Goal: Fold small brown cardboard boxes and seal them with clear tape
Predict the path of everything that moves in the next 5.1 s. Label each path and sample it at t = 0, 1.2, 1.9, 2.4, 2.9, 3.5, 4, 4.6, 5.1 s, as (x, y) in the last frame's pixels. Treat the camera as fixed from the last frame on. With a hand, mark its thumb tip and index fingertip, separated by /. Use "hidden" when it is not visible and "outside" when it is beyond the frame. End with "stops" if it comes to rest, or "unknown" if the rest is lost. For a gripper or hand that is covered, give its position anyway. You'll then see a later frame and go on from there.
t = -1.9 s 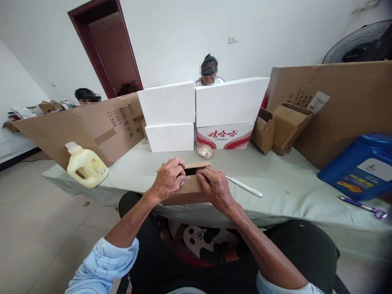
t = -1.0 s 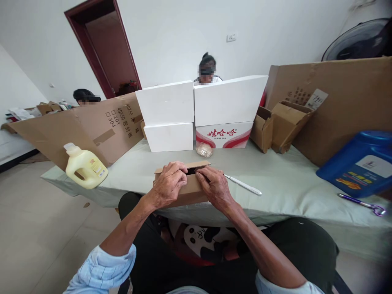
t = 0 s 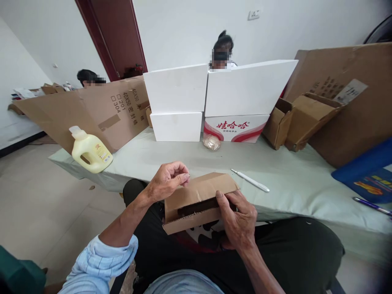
small brown cardboard box: (199, 203) (197, 205) (199, 204) (201, 202) (196, 205) (195, 207) (192, 175) (189, 179) (189, 179)
left hand: (192, 176)/(188, 180) (194, 194)/(190, 192) (199, 204)/(198, 205) (196, 197)/(197, 206) (190, 189)/(188, 197) (186, 173)/(184, 182) (172, 157)/(176, 165) (185, 152)/(183, 161) (188, 156)/(184, 166)
right hand: (218, 191)/(219, 205) (214, 191)/(218, 209) (216, 191)/(218, 210) (215, 191)/(219, 210) (215, 193)/(218, 212) (216, 193)/(216, 210) (203, 147)/(202, 145) (190, 157)/(186, 148) (191, 162)/(189, 164)

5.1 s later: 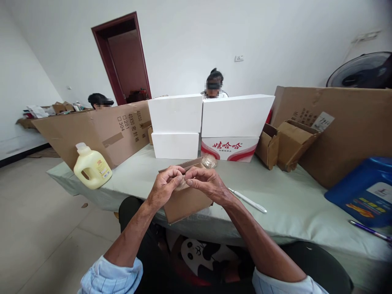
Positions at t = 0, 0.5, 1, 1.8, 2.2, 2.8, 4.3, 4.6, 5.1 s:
small brown cardboard box: (186, 196) (183, 190) (187, 188) (189, 193) (191, 192) (191, 193) (191, 200) stops
left hand: (184, 174)/(181, 184) (183, 191)/(185, 181) (182, 195)/(189, 189) (179, 200)/(183, 194) (180, 201)/(185, 195) (175, 193)/(178, 187) (161, 214)/(171, 197) (166, 211)/(162, 194) (168, 208)/(159, 193)
right hand: (187, 180)/(186, 182) (230, 158)/(227, 160) (214, 157)/(212, 159) (216, 158)/(214, 159) (211, 162)/(210, 164) (209, 169)/(209, 162) (214, 210)/(211, 192) (220, 205)/(227, 185) (216, 209)/(227, 186)

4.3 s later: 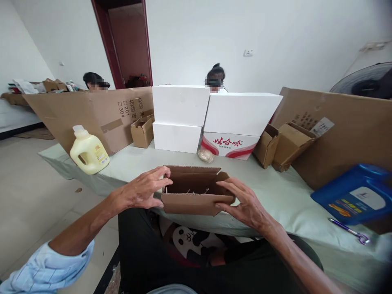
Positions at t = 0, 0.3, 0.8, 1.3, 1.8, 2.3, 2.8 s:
small brown cardboard box: (194, 191) (195, 191) (194, 191) (192, 190) (182, 199) (196, 201) (370, 151)
left hand: (162, 203)/(173, 187) (167, 200)/(164, 184) (170, 197)/(161, 183) (171, 196)/(163, 182) (166, 188)/(166, 174) (170, 167)/(170, 157) (180, 182)/(178, 179)
right hand: (215, 202)/(214, 185) (220, 197)/(228, 180) (215, 201)/(227, 181) (210, 210)/(215, 182) (217, 205)/(221, 179) (247, 231)/(243, 234) (366, 192)/(367, 206)

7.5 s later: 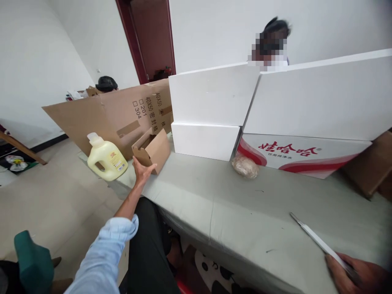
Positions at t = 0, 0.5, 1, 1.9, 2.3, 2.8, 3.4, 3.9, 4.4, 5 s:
small brown cardboard box: (153, 150) (209, 207) (224, 238) (231, 245) (230, 244) (233, 246) (231, 239) (239, 259) (225, 241) (229, 252)
left hand: (156, 164)/(134, 153) (182, 233)/(177, 184) (186, 258)/(190, 195) (191, 267)/(189, 204) (192, 270)/(190, 202) (193, 269)/(189, 201) (180, 264)/(182, 196) (192, 259)/(200, 222) (191, 250)/(184, 189) (192, 268)/(177, 230)

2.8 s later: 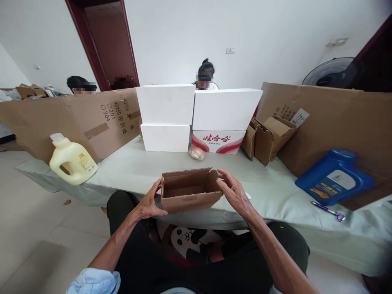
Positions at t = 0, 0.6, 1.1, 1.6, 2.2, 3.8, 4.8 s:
white utility knife: (247, 195) (247, 195) (247, 195) (247, 195) (233, 183) (209, 194) (234, 197)
left hand: (169, 213)/(162, 176) (161, 202)/(157, 171) (168, 205)/(170, 174) (166, 200)/(158, 164) (169, 209)/(156, 190) (171, 215)/(167, 188) (164, 213)/(162, 195)
right hand: (216, 178)/(214, 170) (213, 193)/(203, 187) (224, 184)/(208, 195) (211, 188)/(207, 180) (238, 187)/(238, 190) (219, 198)/(219, 197) unknown

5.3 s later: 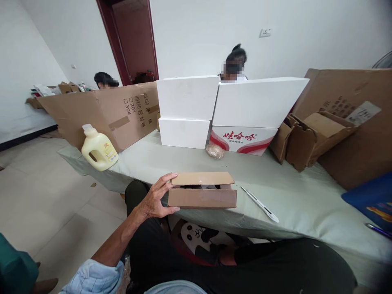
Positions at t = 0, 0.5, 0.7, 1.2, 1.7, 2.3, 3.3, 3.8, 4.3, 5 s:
left hand: (177, 207)/(177, 189) (177, 208)/(178, 187) (177, 208)/(178, 185) (176, 207)/(177, 187) (176, 209)/(177, 192) (175, 202)/(175, 184) (175, 196)/(176, 179) (176, 201)/(176, 171) (175, 201)/(184, 169) (169, 202)/(181, 170)

